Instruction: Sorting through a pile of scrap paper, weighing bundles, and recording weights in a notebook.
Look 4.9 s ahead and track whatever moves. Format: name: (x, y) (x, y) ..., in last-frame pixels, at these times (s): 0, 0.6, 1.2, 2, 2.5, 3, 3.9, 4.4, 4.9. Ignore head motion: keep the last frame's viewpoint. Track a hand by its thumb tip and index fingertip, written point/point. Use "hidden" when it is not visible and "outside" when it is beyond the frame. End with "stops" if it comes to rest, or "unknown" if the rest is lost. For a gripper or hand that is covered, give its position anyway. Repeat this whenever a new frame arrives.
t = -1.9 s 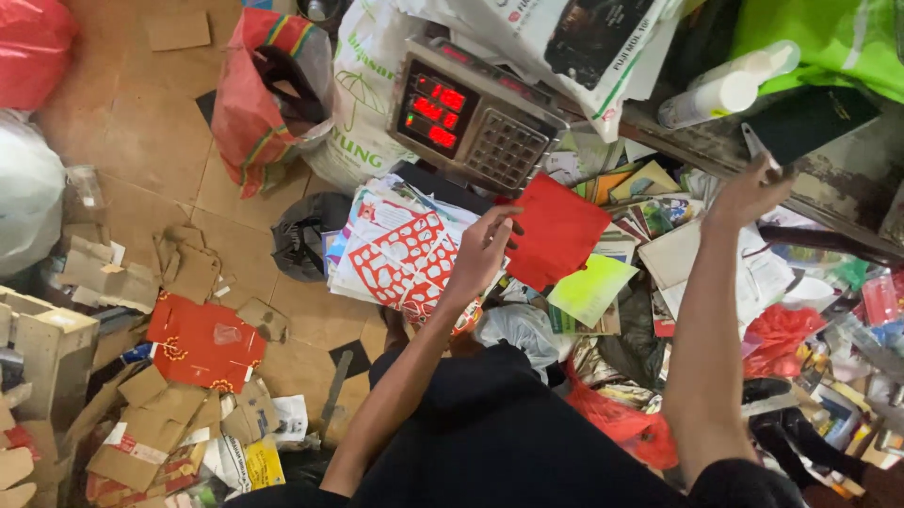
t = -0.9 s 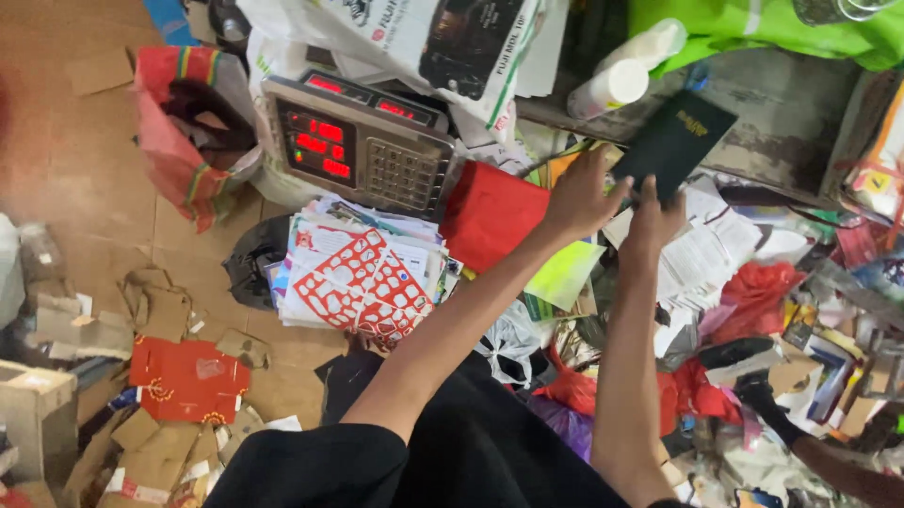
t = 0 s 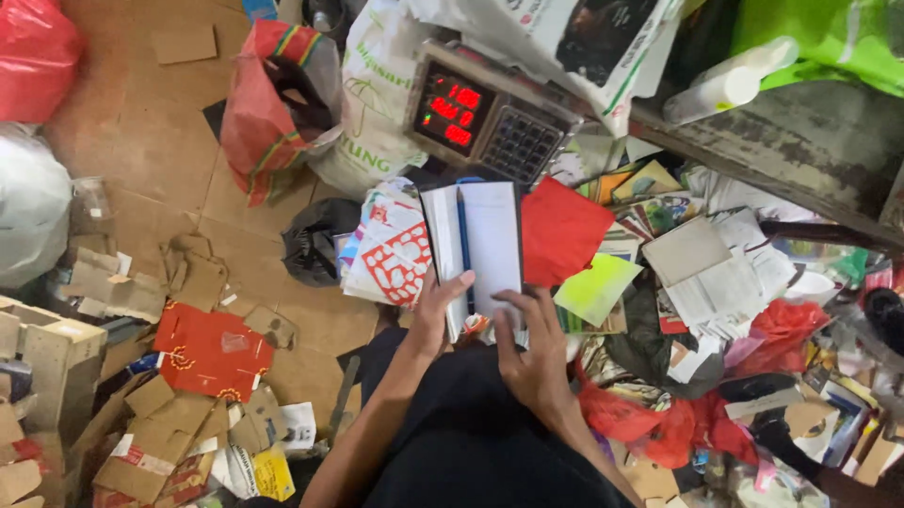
black notebook: (473, 254) (365, 282) (369, 330) (478, 386) (464, 377) (362, 386) (318, 379) (358, 365) (346, 376)
blue pencil: (465, 251) (366, 278) (333, 304) outside (418, 494) (341, 474) (294, 468) (289, 479) (288, 489)
left hand: (467, 277)/(467, 251) (340, 265)/(366, 256) (334, 335)/(363, 302) (391, 344)/(434, 315) (362, 311)/(420, 315) (253, 292)/(358, 281) (207, 283)/(323, 275) (252, 277)/(349, 291) (231, 287)/(341, 301)
right hand: (501, 315)/(501, 294) (389, 333)/(397, 302) (327, 320)/(342, 301) (433, 494)/(395, 441) (353, 397)/(360, 407) (296, 364)/(302, 392) (254, 359)/(258, 390) (254, 358)/(256, 390) (249, 364)/(252, 397)

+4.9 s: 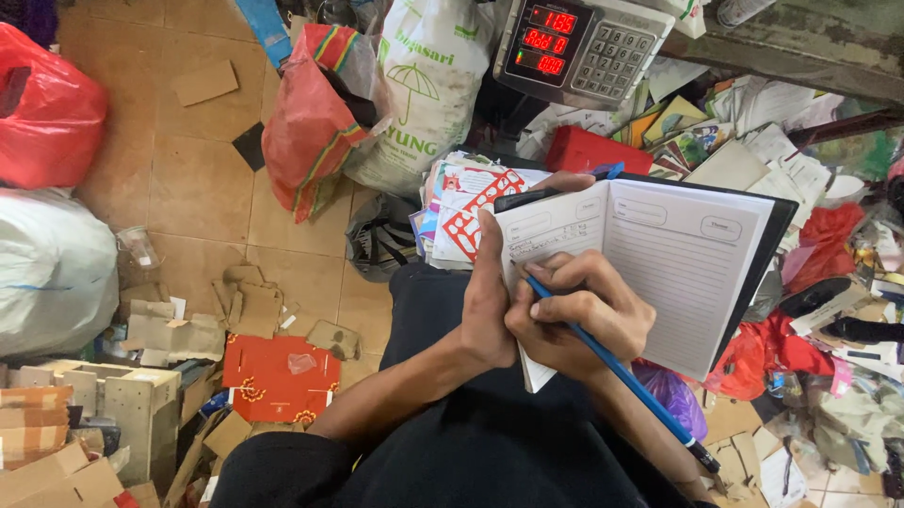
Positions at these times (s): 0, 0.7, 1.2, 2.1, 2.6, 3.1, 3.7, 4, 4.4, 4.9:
left hand: (476, 217)/(570, 215) (474, 219)/(571, 217) (465, 202)/(574, 184) (469, 201)/(583, 187) (468, 202)/(577, 184) (468, 202)/(574, 188) (476, 206)/(578, 195) (476, 199)/(576, 192) (478, 204)/(582, 189) (475, 203)/(576, 184)
right hand: (521, 280)/(545, 302) (530, 281)/(554, 309) (527, 281)/(552, 309) (532, 276)/(556, 304) (527, 273)/(551, 301) (529, 274)/(553, 301) (534, 269)/(557, 297) stops

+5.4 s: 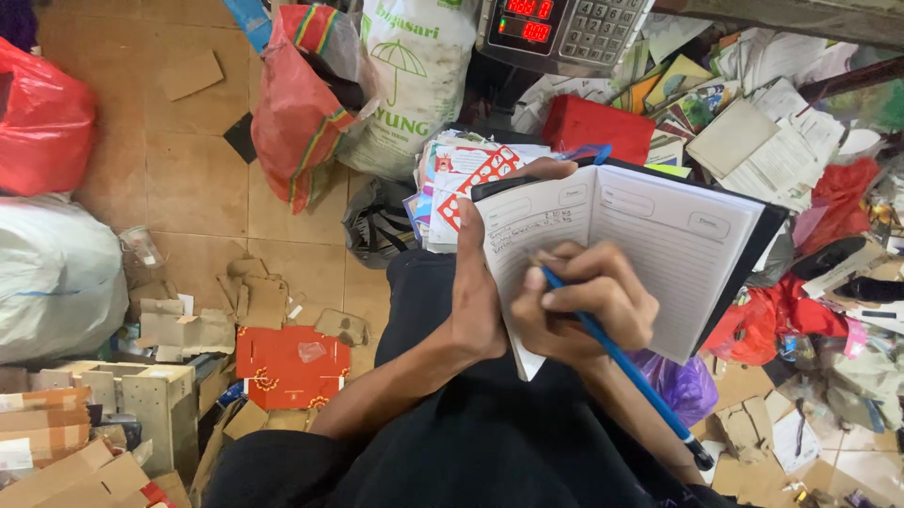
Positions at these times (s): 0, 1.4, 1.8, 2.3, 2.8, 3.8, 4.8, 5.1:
black notebook: (593, 260) (611, 256) (596, 257) stops
blue pencil: (621, 360) (643, 375) (632, 370) (632, 367) (630, 362) (628, 356) stops
left hand: (450, 197)/(558, 180) (484, 212)/(563, 166) (480, 225)/(556, 224) (483, 224)/(563, 227) (484, 209)/(564, 159) (482, 207)/(554, 174) (484, 214)/(550, 178) (489, 208)/(558, 170)
right hand: (534, 266)/(557, 297) (563, 271)/(589, 298) (556, 272)/(578, 305) (556, 271)/(581, 301) (549, 263)/(574, 294) (549, 256)/(576, 291) stops

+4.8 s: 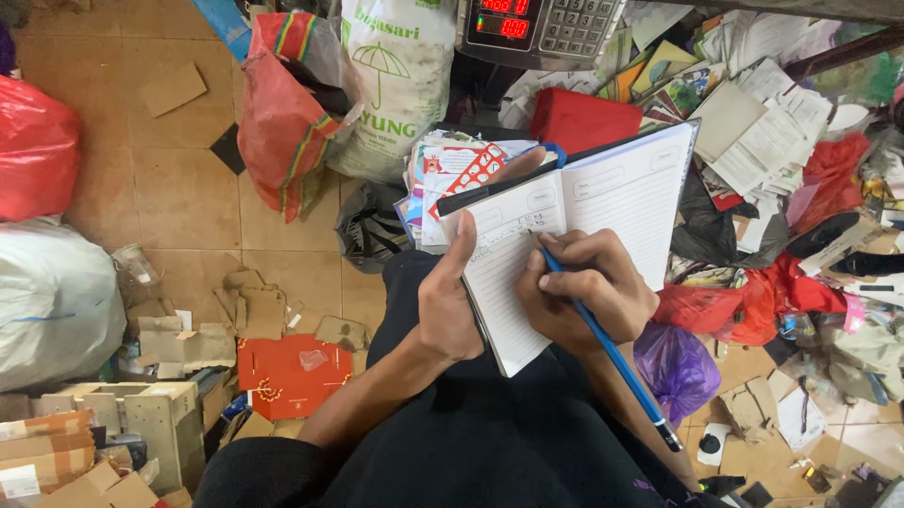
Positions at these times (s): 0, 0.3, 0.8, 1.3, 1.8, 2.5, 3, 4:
blue pencil: (607, 343) (608, 347) (607, 348) (625, 354) (615, 346) stops
left hand: (458, 215)/(525, 175) (460, 210)/(531, 166) (459, 221)/(525, 188) (463, 226)/(532, 224) (458, 224)/(520, 221) (460, 221)/(525, 216) (466, 209)/(538, 166) (461, 218)/(526, 201)
right hand: (530, 250)/(554, 278) (531, 253)/(555, 283) (536, 252)/(559, 285) (549, 258)/(574, 286) (541, 256)/(565, 284) (544, 252)/(567, 281) (548, 250)/(567, 282) (551, 245)/(572, 281)

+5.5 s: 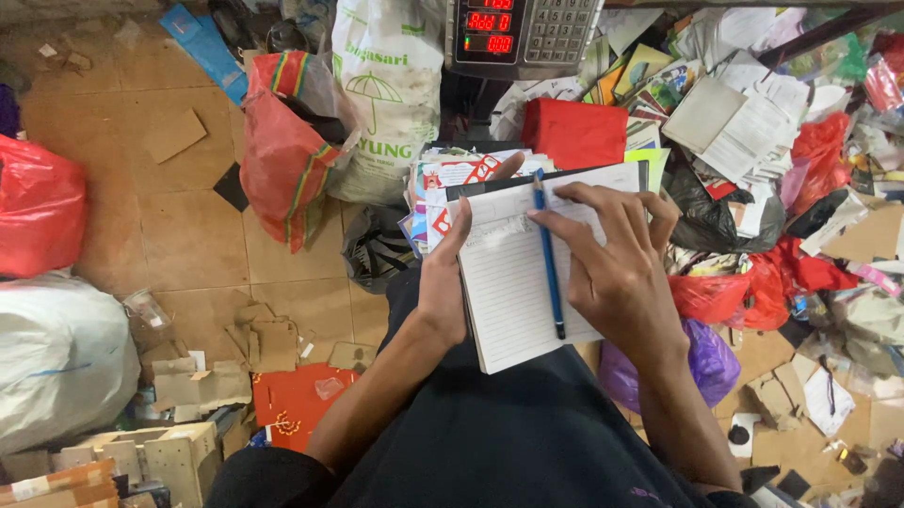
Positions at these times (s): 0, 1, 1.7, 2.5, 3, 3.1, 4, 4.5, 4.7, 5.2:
black notebook: (548, 262) (563, 266) (569, 263) (579, 225) (725, 134) (777, 115) outside outside outside hidden
tied paper bundle with red-and-white patterned top sheet: (459, 179) (459, 179) (459, 179) (459, 179) (459, 179) (459, 179) (459, 179) (459, 179) (459, 179) (619, 55)
left hand: (461, 197)/(508, 165) (459, 204)/(519, 170) (464, 205)/(524, 187) (530, 195)/(532, 183) (618, 122)/(636, 129) (661, 104)/(677, 111) (773, 45)/(772, 44) (651, 134)/(651, 134) (589, 173)/(592, 172) (487, 211)/(499, 214)
right hand: (579, 238)/(543, 214) (614, 264)/(617, 242) (620, 250)/(681, 184) (558, 276)/(613, 217) (677, 217)/(714, 194) (700, 206)/(720, 195) outside/(786, 15) (718, 65)/(720, 63) (576, 203)/(569, 192) (503, 217)/(516, 201)

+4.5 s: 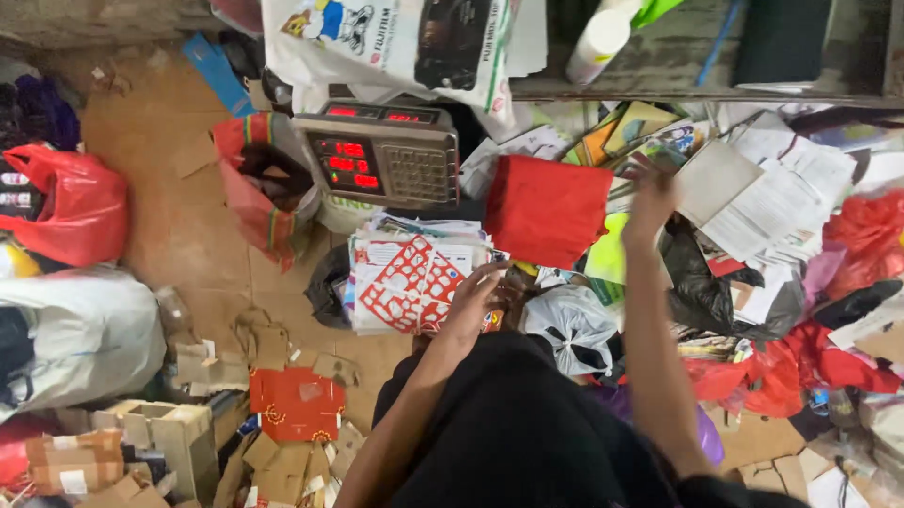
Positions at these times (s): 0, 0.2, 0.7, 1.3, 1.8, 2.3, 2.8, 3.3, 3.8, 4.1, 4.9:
tied paper bundle with red-and-white patterned top sheet: (415, 279) (415, 279) (417, 264) (408, 266) (426, 299) (470, 389) (548, 387) (561, 369) (650, 336) (752, 309) (683, 277)
left hand: (494, 272)/(507, 265) (445, 293)/(458, 287) (366, 303)/(383, 304) (347, 300)/(361, 302) (366, 310)/(375, 308) (408, 330)/(405, 316) (486, 345)/(479, 316) (511, 352)/(511, 327) (595, 316)/(586, 273) (554, 310)/(551, 298) (422, 326)/(419, 317)
right hand: (637, 171)/(642, 168) (486, 287)/(482, 274) (408, 294)/(426, 278) (413, 274)/(420, 271) (411, 308)/(418, 312) (448, 405)/(449, 411) (545, 409)/(545, 414) (551, 383)/(556, 389) (642, 340)/(641, 347) (737, 318)/(770, 322) (461, 325)/(468, 313)

